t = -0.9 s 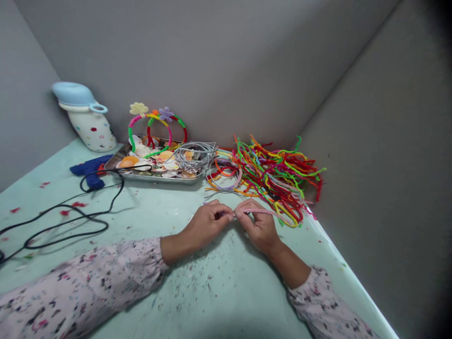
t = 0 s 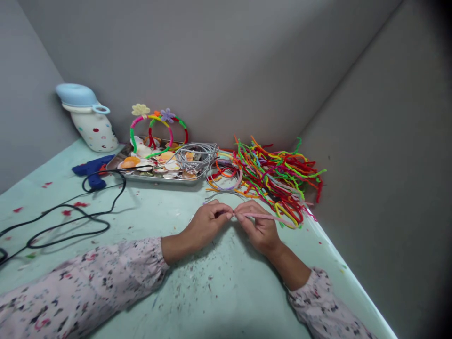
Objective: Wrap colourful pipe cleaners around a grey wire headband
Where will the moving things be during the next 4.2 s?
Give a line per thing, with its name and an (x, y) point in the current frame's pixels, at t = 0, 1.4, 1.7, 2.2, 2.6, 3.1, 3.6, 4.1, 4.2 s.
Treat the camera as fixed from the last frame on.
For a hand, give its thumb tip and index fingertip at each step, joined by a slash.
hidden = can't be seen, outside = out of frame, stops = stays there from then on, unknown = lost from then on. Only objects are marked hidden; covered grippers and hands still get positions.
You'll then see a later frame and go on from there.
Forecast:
pale pink pipe cleaner: (258, 216) (257, 252) (258, 253) (256, 255) (233, 217) (232, 218) (235, 206) (249, 194) (248, 195)
right hand: (240, 217)/(237, 218) (233, 220)/(233, 215) (234, 218)/(232, 215) (235, 216)/(232, 218) (233, 219)/(232, 218) (235, 221)/(228, 209) (242, 212)/(237, 197) (244, 211)/(240, 207) (241, 211)/(235, 206)

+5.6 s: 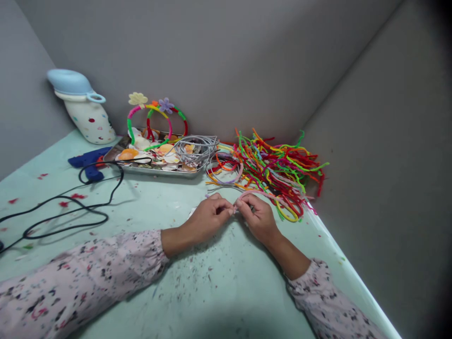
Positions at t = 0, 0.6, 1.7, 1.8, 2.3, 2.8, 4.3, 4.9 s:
pale pink pipe cleaner: (251, 193) (252, 193) (253, 196) (253, 196) (255, 210) (256, 224) (258, 246) (257, 247)
left hand: (232, 210)/(235, 216) (233, 209)/(236, 215) (232, 209)/(235, 214) (232, 208)/(235, 213) (229, 205)/(232, 211) (228, 205)/(229, 210) (226, 204)/(228, 205) (228, 205)/(228, 207)
right hand: (239, 202)/(238, 210) (239, 202)/(238, 210) (239, 204)/(236, 207) (239, 203)/(237, 206) (238, 212)/(234, 212) (236, 218)/(230, 214) (232, 211)/(229, 210) (234, 210)/(231, 212)

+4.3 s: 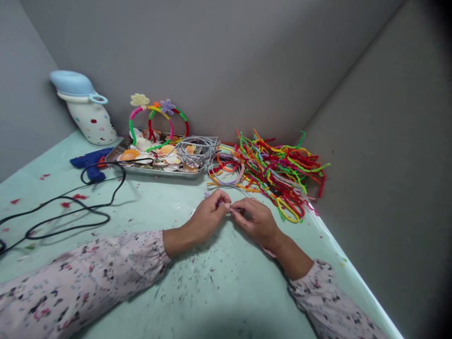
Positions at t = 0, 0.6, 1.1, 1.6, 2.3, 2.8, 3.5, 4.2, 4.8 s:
pale pink pipe cleaner: (260, 247) (260, 248) (232, 210) (231, 209) (232, 209) (235, 199) (254, 192) (253, 195) (257, 214)
left hand: (228, 205)/(230, 206) (230, 205)/(230, 207) (231, 207)/(232, 207) (231, 209)/(230, 208) (231, 209)/(230, 208) (231, 209)/(233, 209) (233, 209)/(237, 215) (234, 209)/(236, 217) (230, 206)/(235, 211)
right hand: (234, 212)/(231, 210) (236, 211)/(232, 212) (237, 212)/(235, 212) (235, 213)/(231, 208) (235, 213)/(230, 204) (240, 207)/(238, 195) (240, 206)/(235, 202) (240, 208)/(236, 205) (237, 212)/(234, 211)

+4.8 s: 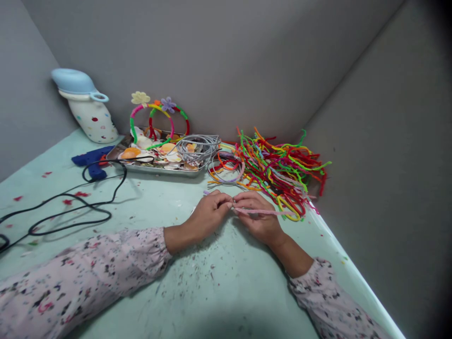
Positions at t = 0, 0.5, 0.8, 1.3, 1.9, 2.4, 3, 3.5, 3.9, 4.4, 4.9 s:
pale pink pipe cleaner: (257, 212) (257, 216) (258, 218) (255, 225) (252, 238) (232, 206) (232, 206) (233, 203) (234, 199) (247, 182) (257, 188)
right hand: (238, 210)/(234, 208) (236, 215)/(233, 214) (236, 215)/(232, 213) (237, 216)/(230, 212) (234, 212)/(235, 205) (236, 209)/(234, 210) (237, 209)/(232, 210) (235, 210)/(230, 198) (239, 207)/(234, 195) (241, 204)/(241, 201) (240, 203)/(237, 204)

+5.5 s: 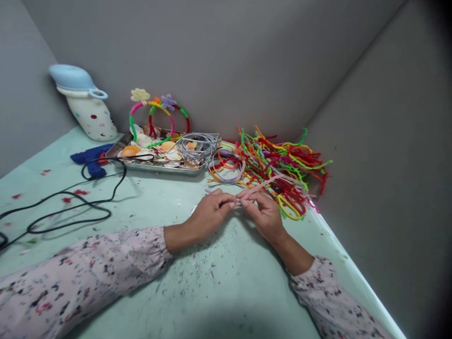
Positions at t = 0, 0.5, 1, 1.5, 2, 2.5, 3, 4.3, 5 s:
pale pink pipe cleaner: (257, 187) (254, 187) (254, 200) (253, 216) (246, 234) (232, 205) (232, 206) (246, 185) (253, 190)
left hand: (235, 203)/(241, 208) (232, 202)/(236, 206) (230, 200)/(235, 205) (229, 204)/(232, 202) (229, 204)/(231, 205) (230, 203)/(232, 205) (231, 205)/(233, 205) (235, 209)/(238, 215) (234, 205)/(238, 210)
right hand: (243, 201)/(241, 204) (240, 207)/(236, 207) (239, 213)/(232, 209) (235, 207)/(235, 208) (235, 208)/(234, 208) (238, 207)/(236, 210) (236, 209)/(235, 204) (239, 201)/(238, 202) (240, 202)/(240, 203)

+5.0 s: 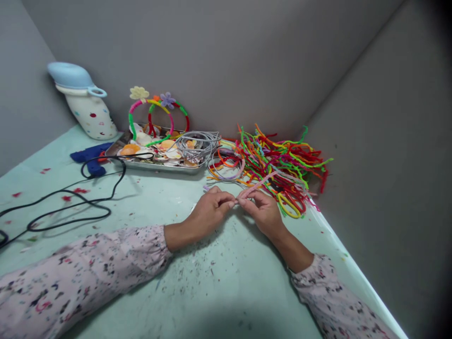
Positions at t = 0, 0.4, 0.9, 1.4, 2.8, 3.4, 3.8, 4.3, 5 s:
pale pink pipe cleaner: (253, 188) (252, 192) (250, 204) (253, 210) (232, 200) (238, 179) (251, 180) (253, 187) (250, 196)
left hand: (234, 203)/(238, 208) (232, 203)/(237, 206) (231, 203)/(234, 208) (228, 202)/(232, 203) (232, 199)/(232, 200) (236, 205)/(238, 206) (236, 205)/(240, 209) (232, 200)/(238, 204) (231, 200)/(233, 204)
right hand: (240, 200)/(240, 201) (238, 207)/(237, 208) (242, 212)/(235, 209) (236, 206)/(236, 207) (238, 204)/(235, 202) (241, 199)/(243, 188) (243, 195)/(249, 190) (247, 194)/(248, 190) (237, 202)/(236, 201)

